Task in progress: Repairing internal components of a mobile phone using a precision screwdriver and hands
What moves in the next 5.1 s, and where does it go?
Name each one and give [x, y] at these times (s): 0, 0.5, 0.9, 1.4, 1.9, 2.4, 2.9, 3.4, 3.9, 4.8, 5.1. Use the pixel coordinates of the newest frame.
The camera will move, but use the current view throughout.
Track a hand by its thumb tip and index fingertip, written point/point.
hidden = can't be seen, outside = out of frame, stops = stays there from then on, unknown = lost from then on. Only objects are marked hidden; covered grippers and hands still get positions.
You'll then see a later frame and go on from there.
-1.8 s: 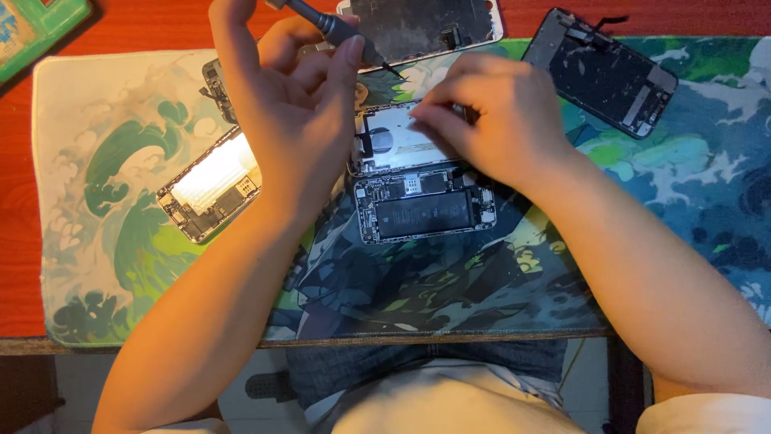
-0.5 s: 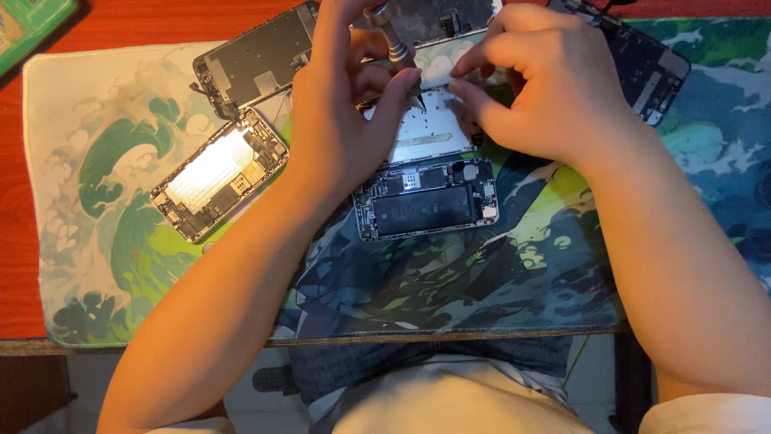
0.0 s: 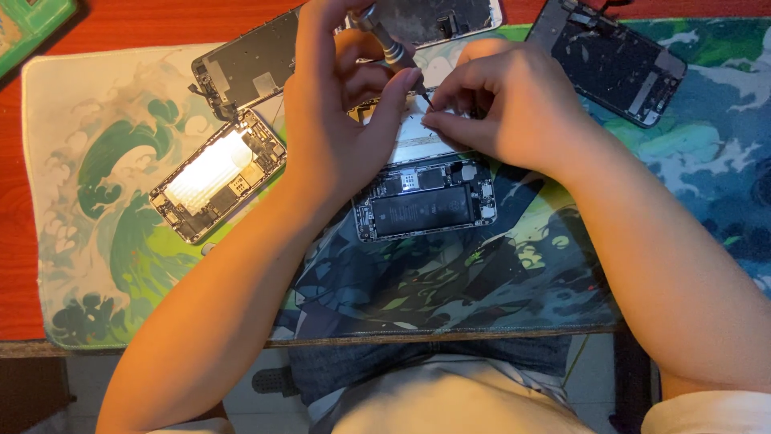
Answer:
silver and grey precision screwdriver: [394, 53] [390, 53] [393, 54] [391, 53] [389, 52] [391, 55] [391, 53] [396, 57] [395, 57] [429, 89] [477, 147]
left hand: [408, 73]/[371, 10] [405, 72]/[362, 6] [407, 77]/[373, 10] [405, 72]/[365, 6] [404, 74]/[366, 6] [408, 74]/[369, 4] [411, 76]/[371, 3] [415, 79]/[376, 5] [414, 78]/[374, 3] [442, 115]/[419, 43] [479, 169]/[488, 116]
right hand: [422, 124]/[435, 110] [425, 120]/[437, 110] [423, 120]/[434, 106] [421, 124]/[432, 101] [423, 114]/[432, 102] [422, 118]/[427, 103] [422, 113]/[429, 104] [423, 116]/[428, 105] [421, 117]/[430, 106] [493, 143]/[509, 148] [490, 156]/[527, 157]

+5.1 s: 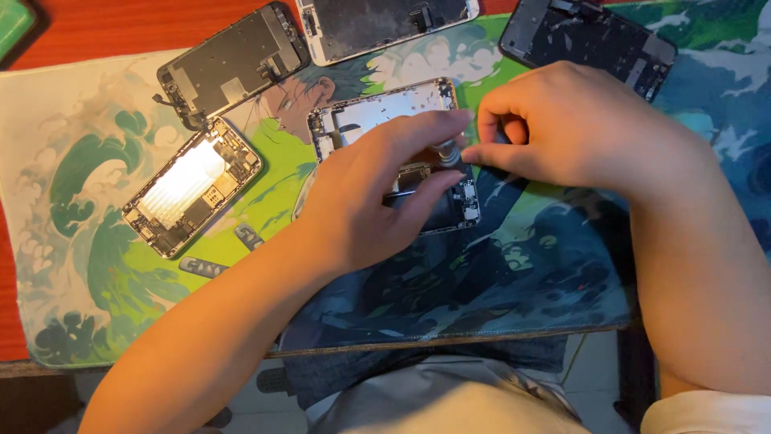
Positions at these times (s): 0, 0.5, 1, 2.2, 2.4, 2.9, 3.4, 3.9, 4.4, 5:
silver and grey precision screwdriver: [448, 153] [462, 155] [462, 158] hidden hidden hidden [460, 132] [374, 61] [391, 83] [402, 94]
left hand: [453, 176]/[457, 121] [464, 180]/[468, 123] [465, 183]/[472, 124] [477, 183]/[517, 179] [514, 175]/[521, 176] [525, 229]/[523, 192] [466, 154]/[473, 88] [388, 90]/[363, 16] [410, 110]/[379, 32] [419, 121]/[392, 44]
right hand: [470, 157]/[509, 157] [477, 158]/[504, 160] [477, 155]/[512, 155] [493, 164]/[502, 163] [494, 158]/[507, 159] [472, 159]/[510, 155] [458, 161]/[505, 156] [445, 131]/[462, 117] [414, 149]/[425, 129] [420, 143]/[432, 129]

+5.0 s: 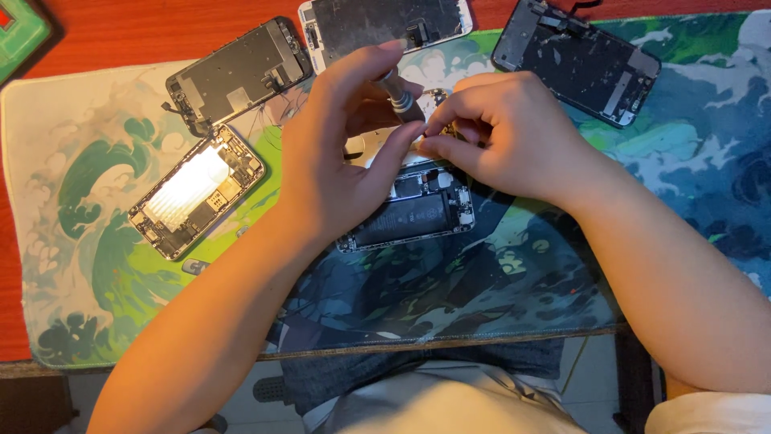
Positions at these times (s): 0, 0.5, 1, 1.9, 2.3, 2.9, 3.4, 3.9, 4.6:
silver and grey precision screwdriver: [401, 101] [403, 112] [467, 178] [473, 184] hidden hidden hidden [340, 57] [351, 64]
left hand: [417, 127]/[393, 55] [419, 134]/[389, 64] [470, 203]/[482, 152] [473, 200]/[488, 160] [511, 206]/[502, 212] [503, 210]/[513, 216] [486, 191]/[537, 172] [356, 78]/[314, 27] [366, 84]/[330, 22]
right hand: [418, 149]/[430, 135] [471, 139]/[502, 148] [485, 167]/[503, 159] [503, 164]/[496, 159] [471, 174]/[496, 162] [501, 161]/[517, 156] [509, 152]/[502, 163] [461, 168]/[496, 157] [439, 139]/[452, 123]

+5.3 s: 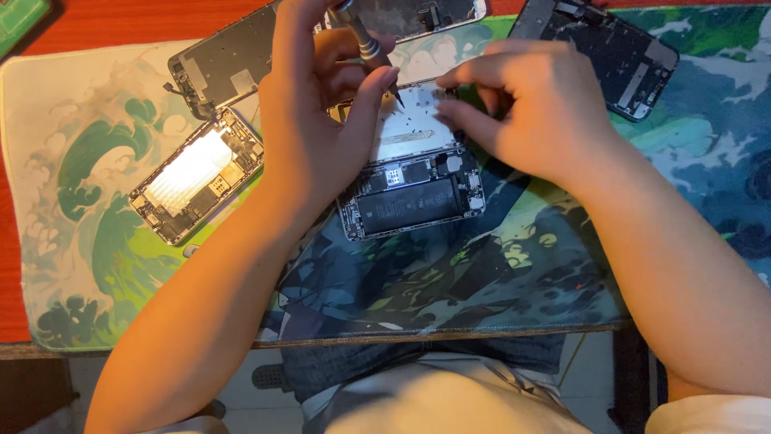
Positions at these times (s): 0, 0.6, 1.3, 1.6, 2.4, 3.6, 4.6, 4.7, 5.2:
silver and grey precision screwdriver: [369, 48] [385, 59] [398, 71] [397, 71] [399, 72] [388, 63] stops
left hand: [384, 66]/[349, 5] [400, 86]/[371, 18] [415, 93]/[385, 18] [414, 93]/[385, 19] [416, 94]/[386, 18] [408, 87]/[374, 11] [411, 86]/[370, 10] [410, 87]/[372, 10] [415, 91]/[380, 14]
right hand: [437, 109]/[461, 95] [434, 126]/[436, 110] [414, 127]/[433, 129] [414, 132]/[428, 129] [414, 126]/[432, 133] [422, 126]/[430, 122] [417, 131]/[427, 127] [418, 127]/[426, 126] [420, 127]/[430, 120]

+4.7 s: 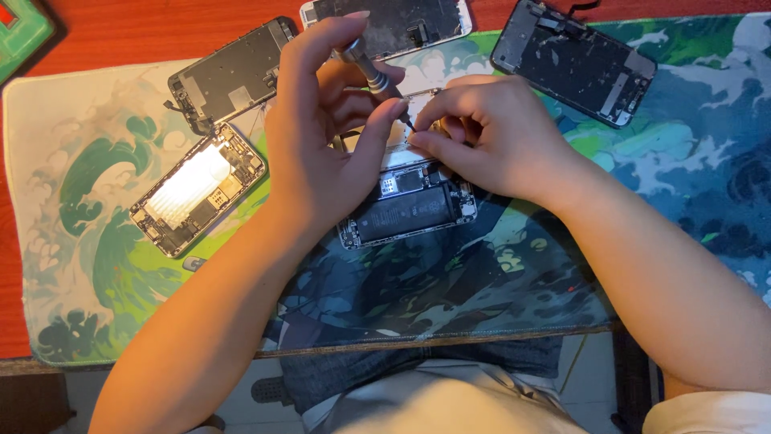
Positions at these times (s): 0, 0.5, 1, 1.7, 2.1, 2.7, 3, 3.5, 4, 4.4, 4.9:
silver and grey precision screwdriver: [378, 82] [381, 85] [385, 89] [369, 83] [399, 109] [432, 138] [435, 140] [445, 156] hidden hidden hidden
left hand: [399, 102]/[360, 33] [404, 106]/[368, 37] [402, 110]/[374, 43] [390, 102]/[349, 33] [414, 133]/[391, 63] [438, 165]/[439, 99] [441, 165]/[443, 101] [460, 171]/[463, 130] [483, 173]/[465, 177] [488, 176]/[468, 177] [476, 170]/[460, 182]
right hand: [409, 139]/[417, 138] [411, 139]/[420, 132] [411, 142]/[418, 138] [460, 84]/[463, 92] [464, 162]/[509, 160] [462, 166]/[500, 155] [464, 165]/[498, 155] [473, 166]/[491, 153] [478, 160]/[491, 157] [479, 164]/[489, 157] [470, 166]/[488, 156]

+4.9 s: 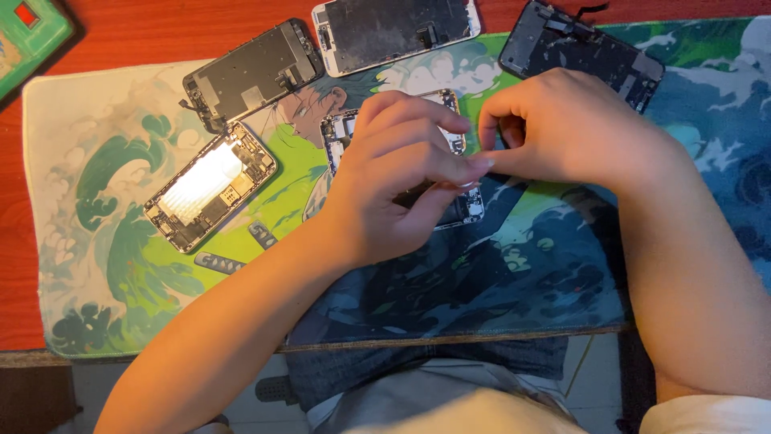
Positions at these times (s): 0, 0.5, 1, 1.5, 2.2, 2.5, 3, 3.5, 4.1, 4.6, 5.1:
silver and grey precision screwdriver: hidden [345, 56] [353, 61] [395, 92] [414, 108] [423, 119] [410, 105] [408, 112] [474, 174] [473, 173] hidden
left hand: [481, 169]/[465, 180] [368, 76]/[308, 10] [371, 82]/[335, 20] [405, 112]/[393, 41] [426, 129]/[412, 66] [428, 134]/[427, 75] [423, 126]/[404, 61] [425, 135]/[399, 65] [478, 200]/[490, 146] [477, 200]/[489, 144] [490, 204]/[504, 216]
right hand: [475, 166]/[493, 157] [464, 166]/[502, 160] [457, 130]/[459, 110] [437, 150]/[445, 132] [426, 154]/[441, 142] [435, 153]/[451, 152] [429, 150]/[442, 142] [469, 115]/[468, 113] [495, 164]/[509, 151] [489, 167]/[501, 153] [479, 162]/[503, 156]

